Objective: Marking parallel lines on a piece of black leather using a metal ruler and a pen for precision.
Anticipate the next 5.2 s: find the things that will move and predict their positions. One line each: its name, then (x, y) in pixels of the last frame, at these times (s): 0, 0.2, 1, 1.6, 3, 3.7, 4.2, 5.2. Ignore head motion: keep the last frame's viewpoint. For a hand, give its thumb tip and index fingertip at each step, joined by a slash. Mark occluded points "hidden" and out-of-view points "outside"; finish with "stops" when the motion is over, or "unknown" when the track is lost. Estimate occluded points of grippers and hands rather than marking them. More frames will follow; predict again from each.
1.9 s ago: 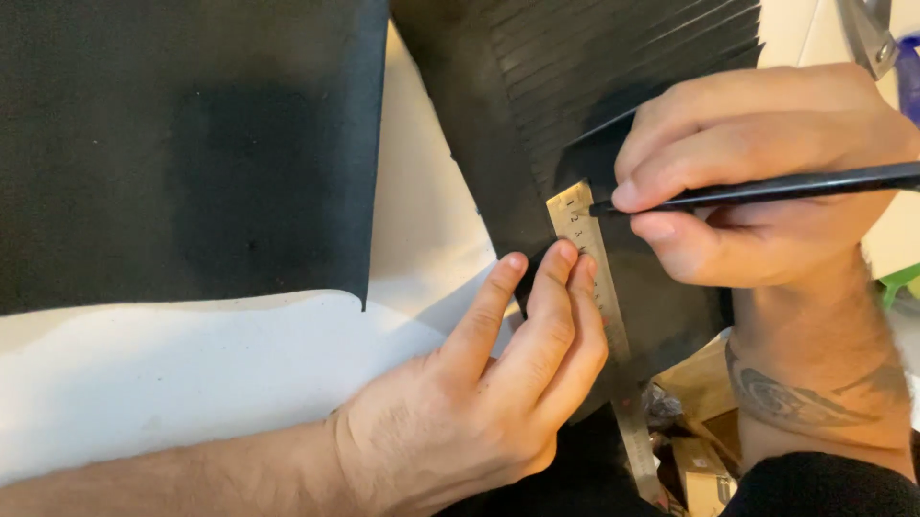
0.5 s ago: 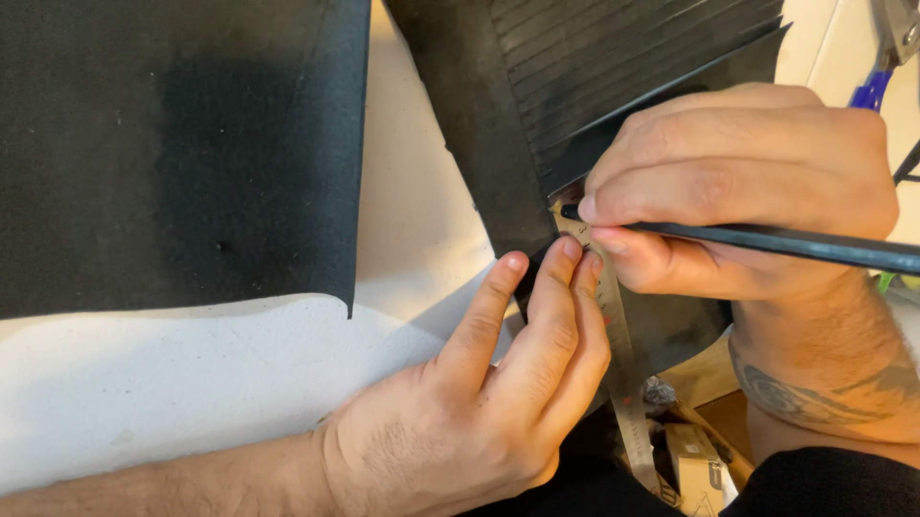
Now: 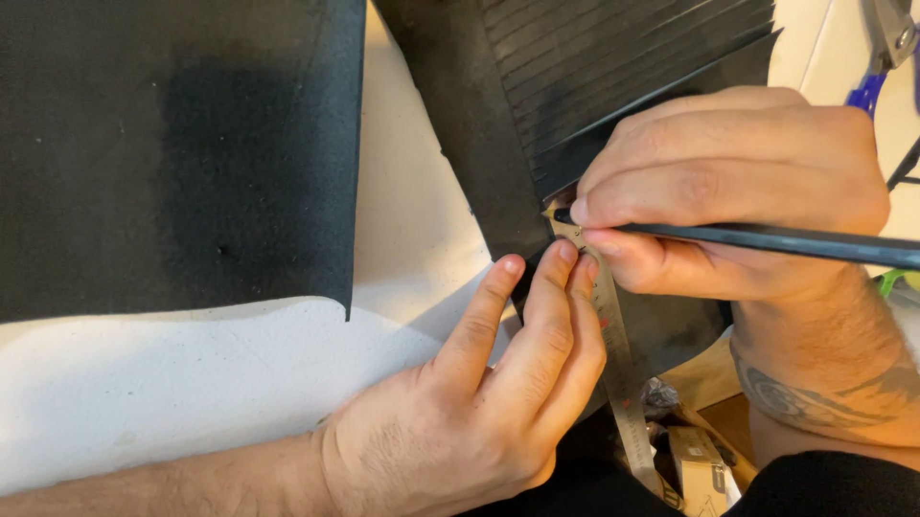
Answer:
black pen: (747, 236) (748, 227) (682, 436) (665, 493) (730, 461) (723, 453) (720, 450) outside
metal ruler: (614, 352) (615, 352) (611, 362) (566, 324) (679, 296) (679, 292) (677, 294) (777, 296)
fringed black leather piece: (589, 122) (589, 122) (589, 122) (601, 160) (591, 133) (614, 137) stops
left hand: (567, 376)/(598, 271) (566, 376)/(598, 272) (550, 391)/(582, 282) (623, 422)/(602, 331) (662, 359)/(713, 250) (666, 353)/(717, 238) (663, 352)/(715, 243) (727, 321)/(714, 251)

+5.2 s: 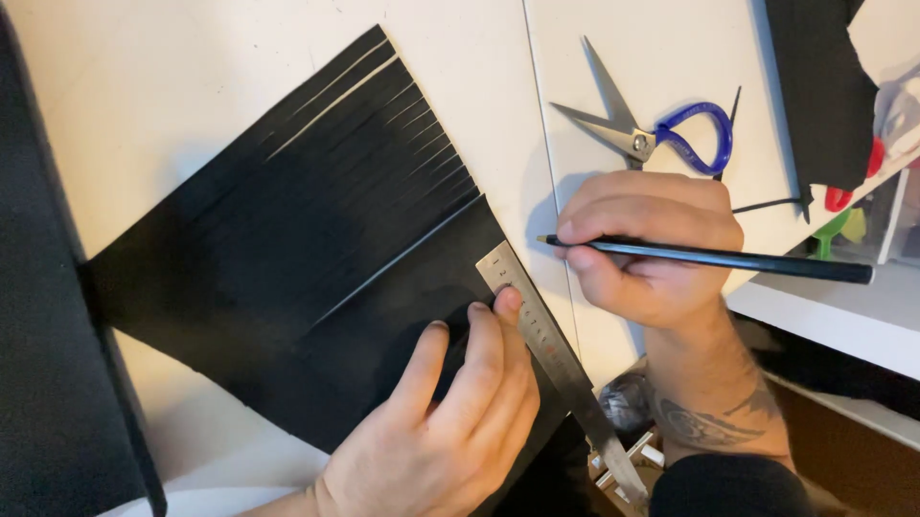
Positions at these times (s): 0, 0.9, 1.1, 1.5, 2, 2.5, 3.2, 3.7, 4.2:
black pen: (690, 256) (669, 259) (668, 258) (666, 258) (664, 256) (667, 257) (666, 259) (787, 314) (637, 513)
metal ruler: (563, 373) (560, 355) (560, 353) (560, 351) (560, 350) (560, 350) (560, 351) (561, 358) (586, 349)
fringed black leather piece: (359, 287) (359, 287) (359, 287) (359, 287) (359, 287) (359, 287) (359, 287) (359, 287) (352, 319)
left hand: (521, 409)/(514, 338) (523, 389)/(517, 326) (520, 387)/(516, 323) (520, 385)/(518, 321) (520, 386)/(518, 322) (521, 383)/(520, 322) (519, 385)/(518, 320) (518, 398)/(514, 331) (535, 508)/(531, 409)
right hand: (565, 246)/(565, 233) (545, 254)/(556, 243) (545, 256)/(554, 242) (543, 255)/(553, 240) (539, 250)/(551, 240) (541, 251)/(554, 239) (539, 253)/(551, 240) (735, 324)/(725, 284) (599, 449)/(625, 424)

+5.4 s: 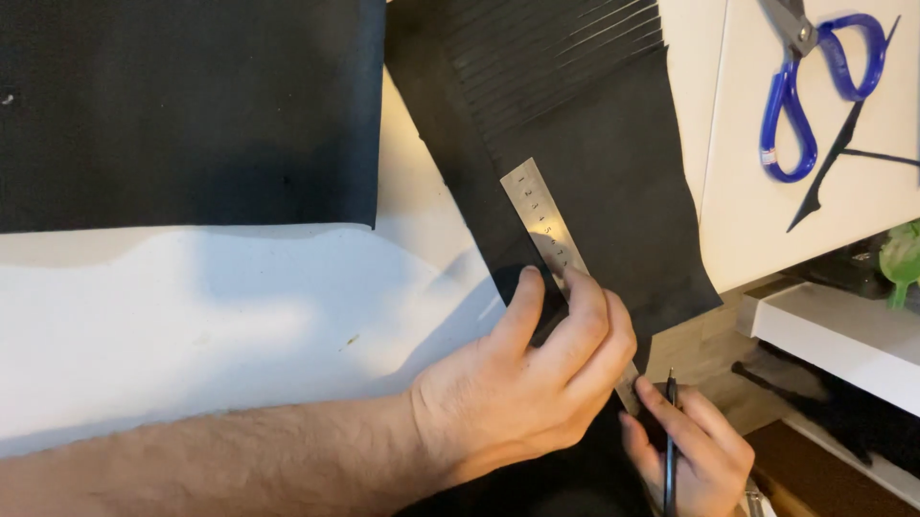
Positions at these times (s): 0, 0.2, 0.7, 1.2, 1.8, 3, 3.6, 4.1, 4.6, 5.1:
black pen: (671, 452) (674, 456) (668, 454) (659, 454) (658, 455) (658, 453) (658, 454) (822, 297) (705, 156) (694, 168)
left hand: (604, 376)/(609, 303) (601, 367)/(599, 287) (595, 361)/(596, 275) (591, 357)/(591, 273) (586, 347)/(595, 269) (587, 344)/(599, 268) (588, 331)/(598, 264) (590, 335)/(602, 271) (582, 327)/(601, 264) (579, 328)/(599, 264)
right hand: (626, 410)/(644, 384) (630, 416)/(648, 388) (630, 405)/(638, 394) (620, 406)/(633, 391) (616, 411)/(637, 390) (616, 411)/(635, 391) (622, 423)/(637, 392) (719, 289)/(717, 265) (557, 187)/(572, 179) (551, 195)/(563, 187)

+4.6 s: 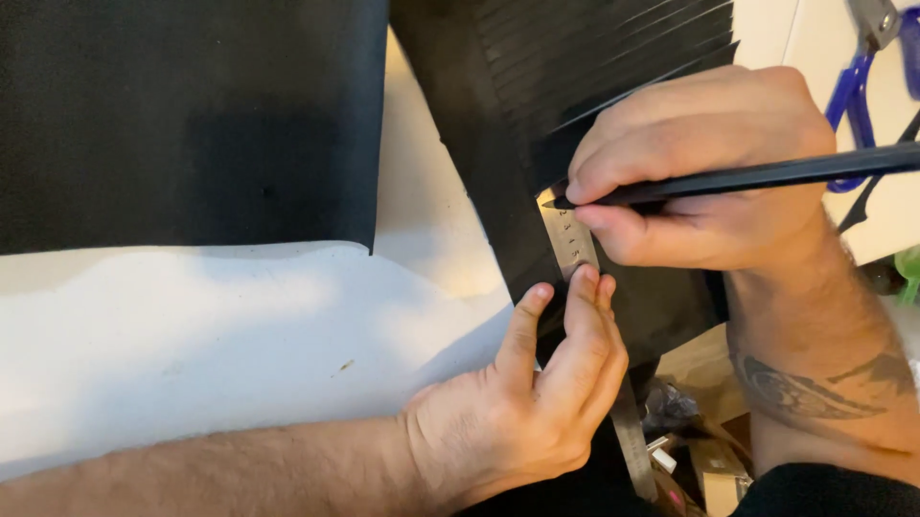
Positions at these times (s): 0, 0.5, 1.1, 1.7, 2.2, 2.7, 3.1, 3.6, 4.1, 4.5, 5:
black pen: (747, 178) (733, 193) (729, 194) outside (658, 496) (826, 444) (691, 468) (686, 457) (685, 490) (678, 486) (689, 478)
metal ruler: (604, 352) (602, 348) (601, 346) (604, 353) (592, 353) (874, 278) (590, 323) (582, 293) (635, 328) (634, 332) (633, 318)
fringed black leather piece: (582, 122) (582, 122) (582, 122) (582, 122) (582, 122) (624, 174) (617, 199) (598, 171) (622, 202) (642, 212) (630, 211)
left hand: (583, 357)/(609, 285) (580, 357)/(607, 284) (582, 353)/(604, 280) (582, 357)/(605, 293) (611, 435)/(639, 360) (597, 337)/(654, 244) (559, 297)/(561, 279) (510, 309)/(620, 127) (563, 320)/(664, 168) (674, 342)/(660, 206) (663, 338)/(640, 201)
right hand: (564, 204)/(582, 192) (556, 215)/(571, 201) (553, 215)/(567, 200) (838, 243)/(836, 254) (613, 438)/(636, 411) (774, 399)/(806, 359) (644, 448)/(661, 411) (630, 446)/(641, 383) (635, 464)/(654, 412) (625, 464)/(655, 418) (633, 448)/(668, 412)

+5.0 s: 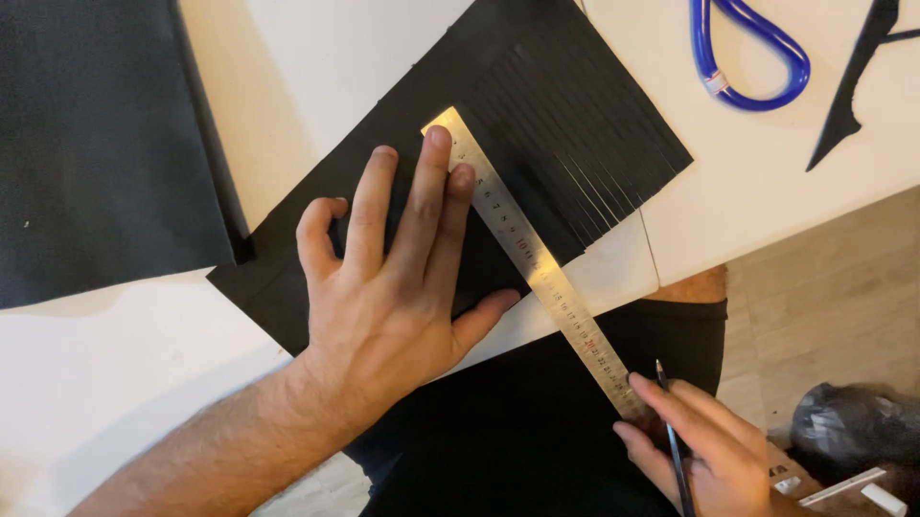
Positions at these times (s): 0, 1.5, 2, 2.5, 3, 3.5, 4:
black pen: (674, 445) (715, 439) (727, 418) (767, 375) (682, 307) (682, 317) (672, 330)
metal ruler: (543, 276) (563, 271) (550, 248) (568, 186) (554, 151) (592, 172) (608, 190)
fringed black leather piece: (467, 180) (468, 104) stops
left hand: (524, 284)/(454, 170) (545, 286)/(475, 163) (497, 248)/(433, 131) (503, 198)/(433, 42) (490, 218)/(415, 51) unknown
right hand: (617, 417)/(640, 374) (656, 418)/(667, 363) (671, 397)/(691, 337) (686, 358)/(711, 307) (630, 294)/(614, 285) (635, 300)/(619, 287) (611, 321)/(605, 326)

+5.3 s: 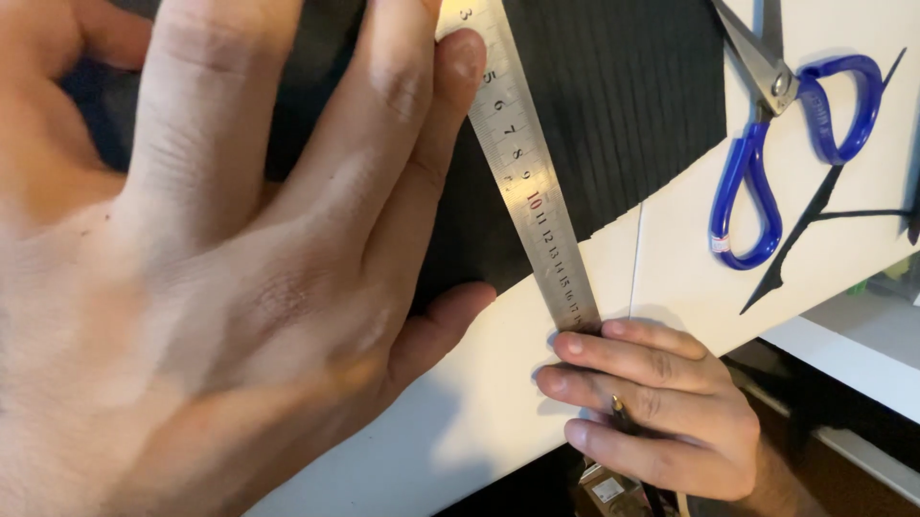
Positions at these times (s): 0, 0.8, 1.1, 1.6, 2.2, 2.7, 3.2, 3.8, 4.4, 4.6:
black pen: (648, 478) (614, 443) (615, 444) (611, 447) (620, 455) (646, 495) stops
metal ruler: (558, 266) (546, 283) (546, 290) (544, 291) (547, 293) (554, 276) (548, 268) (549, 269) (562, 287) (566, 296)
left hand: (501, 447)/(484, 298) (483, 292)/(446, 81) (488, 302)/(443, 93) (487, 306)/(446, 92) (496, 303)/(447, 96) unknown
right hand: (586, 437)/(574, 441) (560, 447)/(560, 447) (559, 449)/(555, 448) (560, 451)/(562, 456) (566, 457)/(570, 461) (581, 466)/(573, 448) (566, 437)/(575, 445) (572, 438)/(581, 446) (580, 453)/(577, 449) (578, 449)/(580, 451)

